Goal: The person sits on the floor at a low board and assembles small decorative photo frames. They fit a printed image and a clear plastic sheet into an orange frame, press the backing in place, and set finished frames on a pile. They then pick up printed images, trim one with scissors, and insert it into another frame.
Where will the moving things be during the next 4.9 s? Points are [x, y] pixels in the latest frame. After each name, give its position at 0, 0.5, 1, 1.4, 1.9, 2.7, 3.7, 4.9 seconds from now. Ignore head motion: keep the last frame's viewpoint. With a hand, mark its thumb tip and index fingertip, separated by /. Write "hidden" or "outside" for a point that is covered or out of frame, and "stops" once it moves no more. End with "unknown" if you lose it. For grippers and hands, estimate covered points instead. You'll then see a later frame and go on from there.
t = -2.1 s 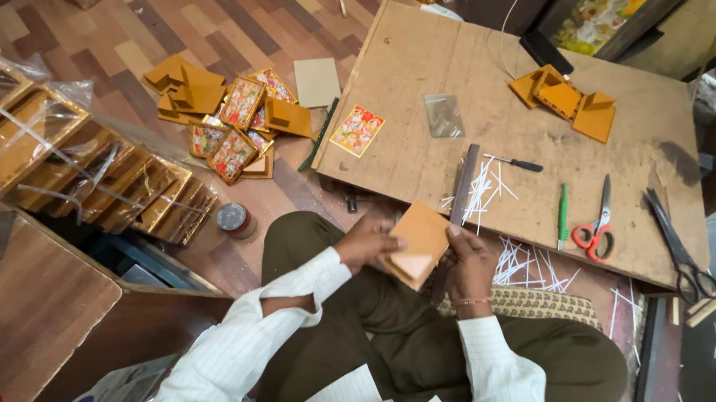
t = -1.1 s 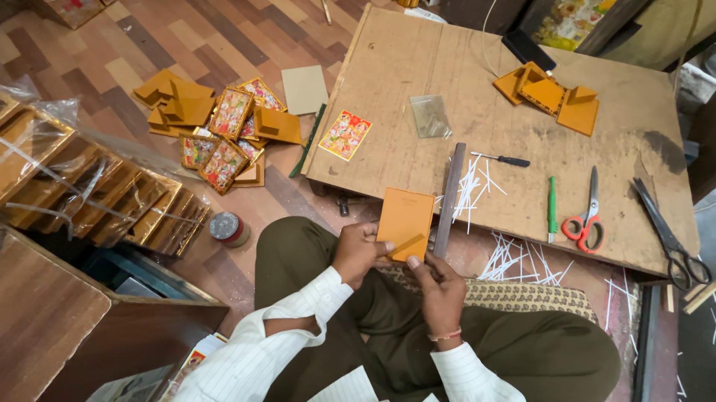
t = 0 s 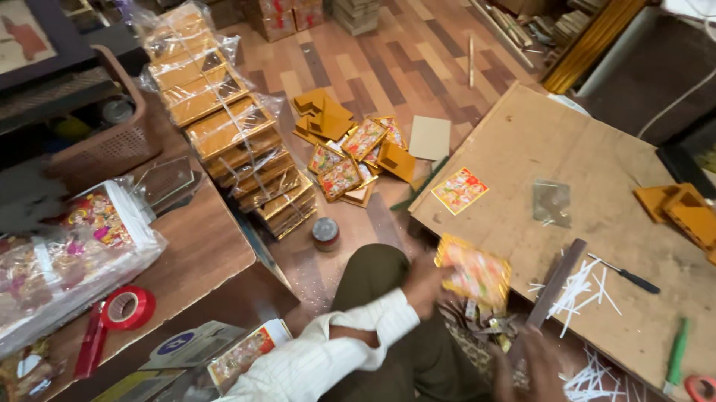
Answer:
orange photo frame with colourful picture: [473, 271] [336, 148] [311, 149] stops
orange frame rim: [694, 216] [694, 216] [694, 216] [694, 216] [706, 225] [547, 289] [511, 287] [489, 264]
orange backing with stand: [695, 217] [695, 217] [695, 217] [695, 217] [711, 226] [551, 288] [533, 302] [633, 330]
long dark metal straightedge: [552, 290] [541, 311] [540, 318] stops
left hand: [458, 265]/[460, 253] [344, 127]/[347, 124] [519, 237]/[520, 201] [550, 233]/[545, 193] outside/[712, 203] [526, 282]/[530, 257] [494, 274]/[505, 275] [466, 266]/[462, 260]
right hand: [496, 346]/[517, 329] [520, 358]/[529, 351] [567, 317]/[574, 320] [579, 315]/[578, 317] [637, 328]/[626, 322] [587, 318]/[588, 313] [570, 322]/[572, 319] [535, 228]/[546, 231]

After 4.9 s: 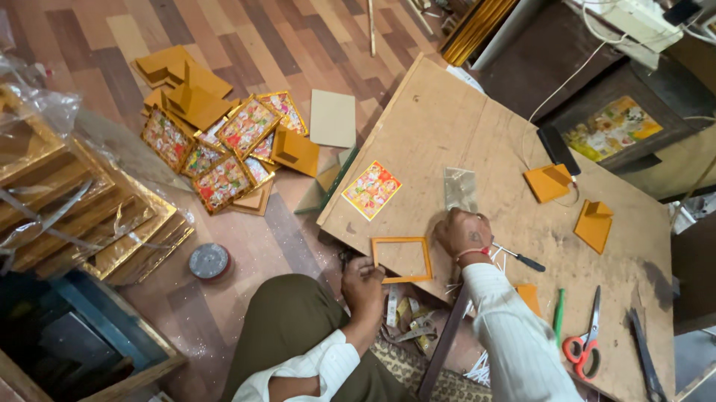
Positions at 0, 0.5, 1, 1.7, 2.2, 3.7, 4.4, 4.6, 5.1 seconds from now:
orange frame rim: [402, 259] [426, 268] [432, 288] [432, 288] [431, 289] [406, 254] [401, 252] stops
clear plastic sheet: [460, 191] [447, 271] [440, 290] [438, 288] [435, 289] [409, 257] [404, 253] stops
long dark metal straightedge: [450, 333] [450, 333] [450, 333] [450, 333] [450, 333] [460, 304] [430, 288] [445, 293] [451, 287]
left hand: [380, 268]/[375, 262] [396, 261]/[396, 253] [407, 272]/[409, 265] [404, 275]/[403, 263] [406, 276]/[403, 267] [402, 254]/[406, 239] [405, 265]/[416, 246] [372, 234]/[379, 221] [371, 237]/[376, 232]
right hand: [443, 219]/[452, 220] [500, 283]/[495, 277] [475, 291]/[474, 286] [487, 296]/[496, 291] [452, 319]/[449, 309] [428, 339]/[455, 325] [409, 330]/[430, 313] [422, 329]/[443, 317] [412, 277]/[413, 274]

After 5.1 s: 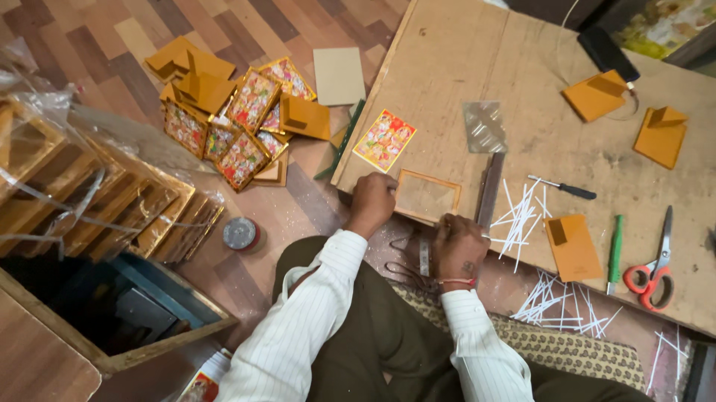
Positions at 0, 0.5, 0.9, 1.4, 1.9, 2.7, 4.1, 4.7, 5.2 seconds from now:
long dark metal straightedge: [484, 221] [484, 221] [484, 221] [483, 236] [447, 229] [446, 239] stops
green cutter: [615, 252] [615, 252] [615, 252] [615, 252] [615, 252] [642, 238] [482, 202] [486, 177] [488, 242]
left hand: [393, 189]/[398, 182] [400, 194]/[397, 185] [430, 210]/[445, 192] [431, 211]/[444, 194] [439, 237]/[450, 184] [436, 239]/[451, 182] [442, 237]/[457, 185] stops
right hand: [442, 223]/[443, 219] [436, 222]/[439, 214] [436, 227]/[439, 214] [467, 274]/[490, 257] [429, 267]/[451, 248] [624, 237]/[632, 246] [471, 200]/[473, 190] [470, 177]/[471, 181] [476, 237]/[480, 231]

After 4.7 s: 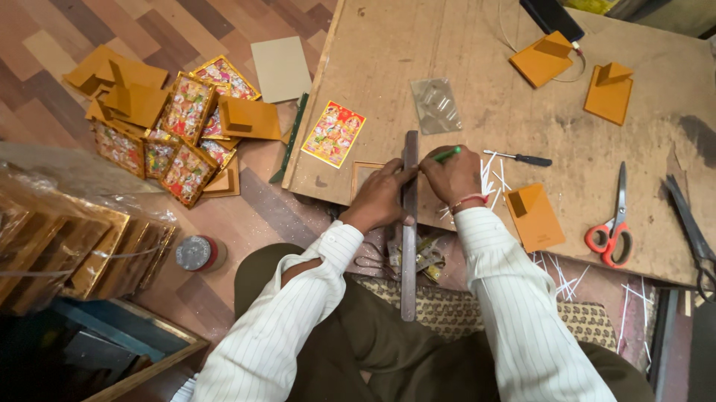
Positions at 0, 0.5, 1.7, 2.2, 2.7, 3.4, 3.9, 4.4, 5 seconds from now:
orange frame rim: [380, 185] [380, 185] [395, 177] [413, 173] [416, 173] [415, 174] [389, 165] stops
clear plastic sheet: hidden hidden [394, 180] [412, 174] [413, 174] [414, 176] [454, 140] [394, 26] hidden
long dark metal straightedge: [409, 226] [409, 225] [456, 214] stops
green cutter: [441, 156] [447, 223] [446, 192] [478, 204] [470, 208] [485, 186] [509, 155] [465, 27] [468, 106]
left hand: [408, 226]/[415, 167] [407, 223]/[415, 166] [377, 177]/[366, 163] [386, 176]/[381, 159] [389, 174]/[383, 154] [393, 174]/[387, 155] [367, 164]/[364, 156] [373, 167]/[371, 159] [369, 164]/[362, 162]
right hand: [426, 158]/[428, 161] [437, 219]/[441, 212] [427, 202]/[427, 194] [450, 195]/[451, 185] [455, 192]/[445, 188] [461, 187]/[456, 185] [469, 153]/[470, 160] [435, 24]/[444, 43] [443, 122]/[480, 120]

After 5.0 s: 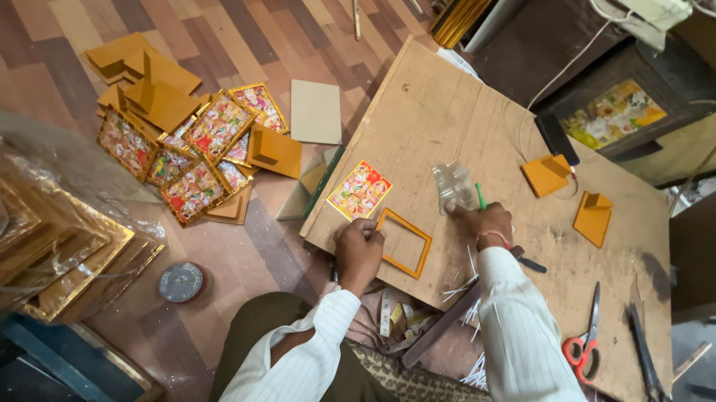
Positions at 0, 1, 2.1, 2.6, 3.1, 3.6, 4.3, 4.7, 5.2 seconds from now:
orange frame rim: [402, 242] [422, 254] [421, 247] [403, 253] [421, 258] [418, 250] [345, 195] [323, 176] [326, 174]
clear plastic sheet: [454, 186] [428, 257] [422, 248] [403, 254] [422, 258] [419, 251] [345, 196] [323, 177] [326, 174]
green cutter: [481, 201] [494, 264] [480, 278] [453, 264] [485, 286] [470, 289] [437, 241] [447, 259] [447, 259]
colourful printed picture card: [359, 191] [359, 191] [359, 191] [359, 191] [359, 191] [359, 191] [359, 191] [354, 220] [373, 211]
left hand: [381, 232]/[374, 226] [397, 239]/[398, 231] [392, 243]/[390, 232] [377, 242]/[375, 242] [403, 250]/[397, 241] [401, 244]/[400, 240] [321, 205]/[323, 197] [303, 192]/[304, 183] [304, 190]/[304, 180]
right hand: [453, 207]/[484, 214] [460, 259]/[462, 256] [451, 270]/[449, 271] [423, 269]/[431, 272] [447, 280]/[449, 277] [442, 276]/[440, 277] [420, 242]/[440, 227] [355, 264]/[352, 234] [386, 226]/[389, 222]

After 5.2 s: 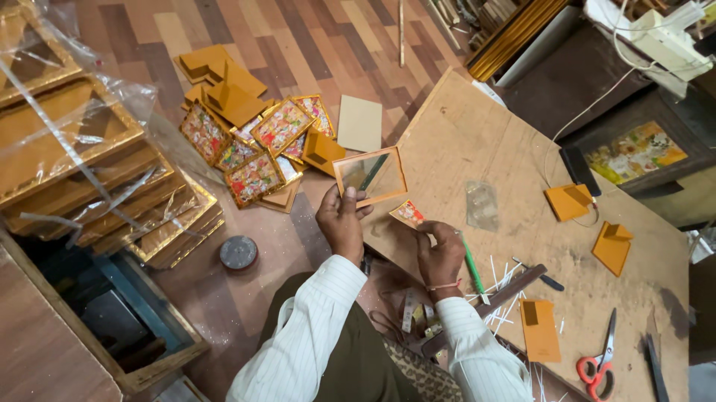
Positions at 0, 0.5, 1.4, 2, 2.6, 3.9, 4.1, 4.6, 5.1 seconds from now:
orange frame rim: [370, 178] [443, 241] [443, 260] [434, 253] [448, 252] [385, 315] stops
orange backing with stand: [540, 331] [540, 331] [540, 331] [537, 316] [463, 255] [396, 327] stops
clear plastic sheet: [370, 178] [442, 236] hidden hidden hidden hidden hidden hidden hidden
colourful printed picture card: [408, 216] [462, 278] [444, 260] [435, 254] [434, 233] hidden hidden hidden hidden
left hand: [350, 190]/[350, 181] [431, 243]/[434, 230] [419, 247]/[421, 243] [412, 241]/[414, 240] [424, 245]/[432, 241] [416, 312]/[415, 293] [414, 310]/[413, 301] [409, 314]/[411, 299] [410, 291]/[409, 288]
right hand: [418, 231]/[422, 227] [458, 257]/[472, 219] [458, 282]/[453, 283] [526, 316]/[546, 303] [439, 270]/[447, 250] [419, 325]/[412, 319] [428, 319]/[416, 313] [429, 326]/[419, 314] [420, 315]/[416, 304]

